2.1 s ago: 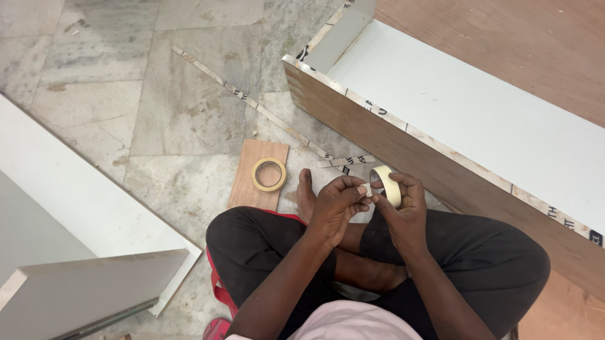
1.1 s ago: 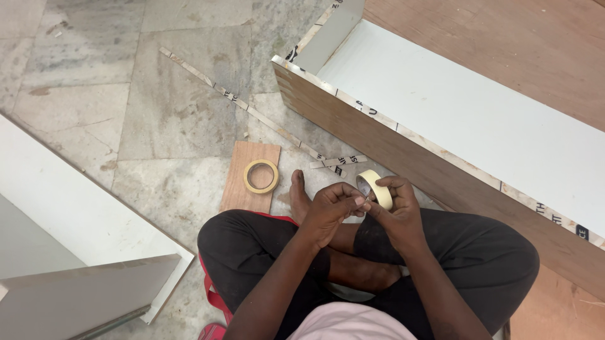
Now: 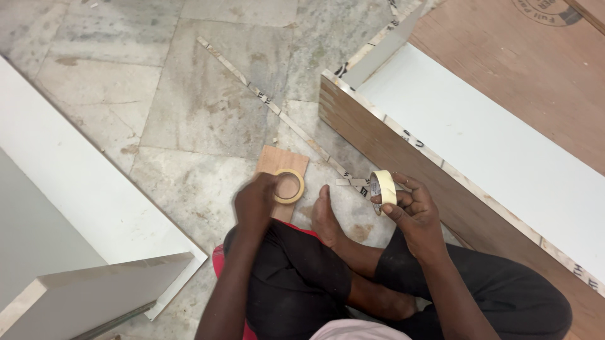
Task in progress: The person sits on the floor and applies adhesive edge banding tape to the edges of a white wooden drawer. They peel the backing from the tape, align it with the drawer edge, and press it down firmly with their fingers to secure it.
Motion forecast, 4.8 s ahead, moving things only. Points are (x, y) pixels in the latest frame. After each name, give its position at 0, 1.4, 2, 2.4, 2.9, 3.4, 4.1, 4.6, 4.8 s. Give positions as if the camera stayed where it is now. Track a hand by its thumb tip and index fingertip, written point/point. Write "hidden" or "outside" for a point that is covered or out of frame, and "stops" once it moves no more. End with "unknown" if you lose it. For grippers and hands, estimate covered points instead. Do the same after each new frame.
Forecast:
cream masking tape roll: (383, 190) (321, 166) (323, 156) (320, 134) (314, 90) (310, 102) (310, 105) stops
left hand: (272, 184)/(275, 177) (327, 187)/(307, 155) (330, 180)/(323, 149) (328, 137)/(317, 105) (323, 76)/(322, 82) (321, 81)/(322, 88) stops
right hand: (384, 206)/(394, 177) (363, 175)/(360, 174) (341, 151)/(343, 148) (344, 115)/(344, 117) (342, 63)/(344, 68) (342, 69)/(345, 76) stops

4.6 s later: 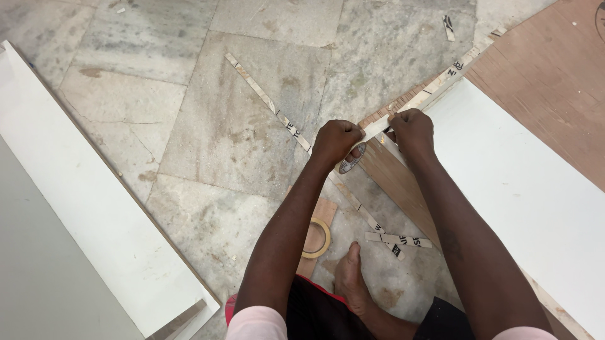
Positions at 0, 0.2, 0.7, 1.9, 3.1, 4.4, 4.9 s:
cream masking tape roll: (352, 157) (352, 158) (353, 160) (357, 159) (357, 161) (354, 167) (355, 177)
left hand: (362, 133)/(363, 139) (363, 133)/(363, 139) (362, 136)/(363, 141) (365, 135)/(365, 139) (364, 137)/(366, 139) (362, 157)/(360, 155) (363, 171)/(359, 169)
right hand: (391, 118)/(392, 124) (391, 118)/(393, 124) (390, 118)/(393, 125) (382, 129)/(394, 119) (365, 134)/(378, 125) (365, 135)/(380, 127) (376, 138)/(372, 124)

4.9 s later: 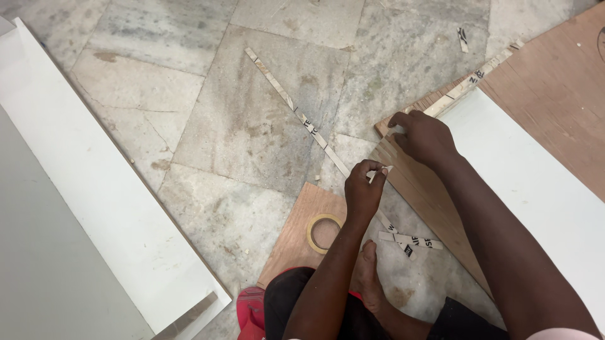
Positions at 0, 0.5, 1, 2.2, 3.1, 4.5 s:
cream masking tape roll: (376, 176) (374, 173) (368, 166) (405, 179) (387, 159) (386, 172)
left hand: (384, 171)/(380, 168) (383, 169)/(380, 168) (376, 168)/(369, 156) (416, 180)/(394, 142) (397, 153)/(391, 152) (396, 154)/(392, 157)
right hand: (398, 138)/(395, 125) (396, 138)/(402, 122) (403, 133)/(411, 110) (419, 164)/(422, 150) (418, 130)/(424, 127) (408, 144)/(404, 151)

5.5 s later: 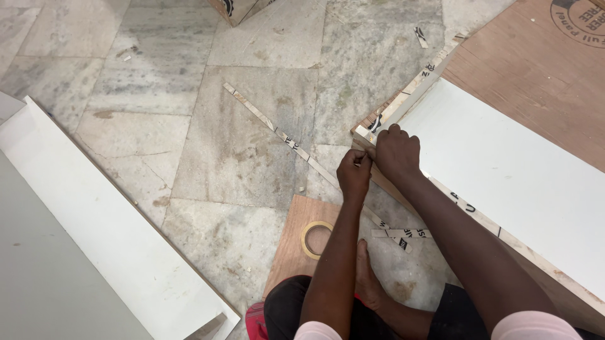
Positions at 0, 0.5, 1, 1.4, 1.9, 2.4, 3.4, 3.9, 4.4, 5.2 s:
cream masking tape roll: (360, 163) (357, 191) (358, 189) (350, 185) (355, 165) (356, 170) (385, 186) (390, 201) (378, 168) (372, 172)
left hand: (369, 154)/(367, 156) (363, 181)/(360, 179) (366, 184)/(357, 179) (364, 180)/(345, 171) (377, 158)/(341, 151) (374, 171)/(344, 159) (395, 194)/(382, 169) (398, 207)/(373, 170) (385, 161)/(383, 157) (379, 164)/(379, 165)
right hand: (368, 151)/(386, 145) (372, 159)/(387, 149) (399, 168)/(405, 159) (412, 167)/(404, 161) (398, 163)/(377, 153) (402, 172)/(385, 166) (408, 174)/(409, 155) (397, 184)/(400, 170) (406, 133)/(413, 124) (401, 137)/(407, 130)

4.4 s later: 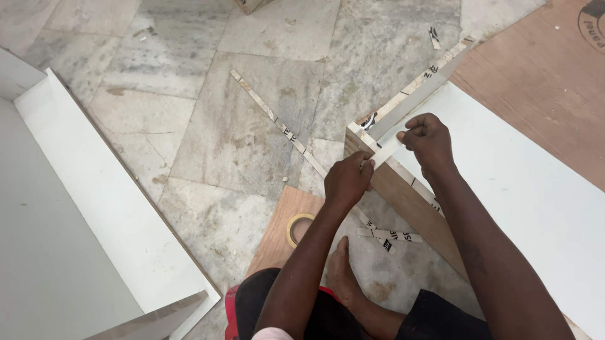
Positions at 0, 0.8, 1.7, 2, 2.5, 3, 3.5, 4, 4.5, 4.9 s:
cream masking tape roll: (365, 168) (359, 171) (361, 174) (367, 176) (367, 173) (370, 173) (367, 173) (368, 178) (363, 228) (365, 225)
left hand: (372, 161)/(372, 158) (366, 163)/(368, 165) (368, 167)/(368, 170) (371, 164)/(371, 167) (373, 164)/(372, 167) (376, 161)/(375, 167) (375, 165)/(375, 165) (376, 169)/(374, 171) (372, 224)/(369, 222) (373, 218)/(372, 217)
right hand: (399, 135)/(408, 127) (395, 139)/(402, 132) (389, 148)/(396, 145) (385, 153)/(388, 154) (383, 152)/(381, 159) (377, 156)/(395, 161) (377, 162)/(394, 160) stops

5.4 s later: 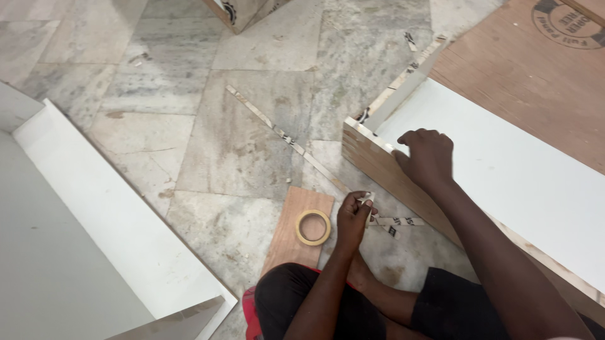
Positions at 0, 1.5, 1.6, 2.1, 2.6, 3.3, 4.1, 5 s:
cream masking tape roll: (367, 203) (381, 173) (379, 173) (376, 175) (375, 178) (382, 178) stops
left hand: (370, 201)/(370, 194) (387, 168)/(386, 166) (387, 166)/(385, 167) (384, 167)/(383, 171) stops
right hand: (397, 156)/(403, 146) (402, 136)/(405, 142) (404, 137)/(407, 143) (403, 136)/(407, 142) (402, 139)/(406, 146) (395, 163)/(392, 170) (388, 163)/(404, 163) (385, 167)/(402, 159)

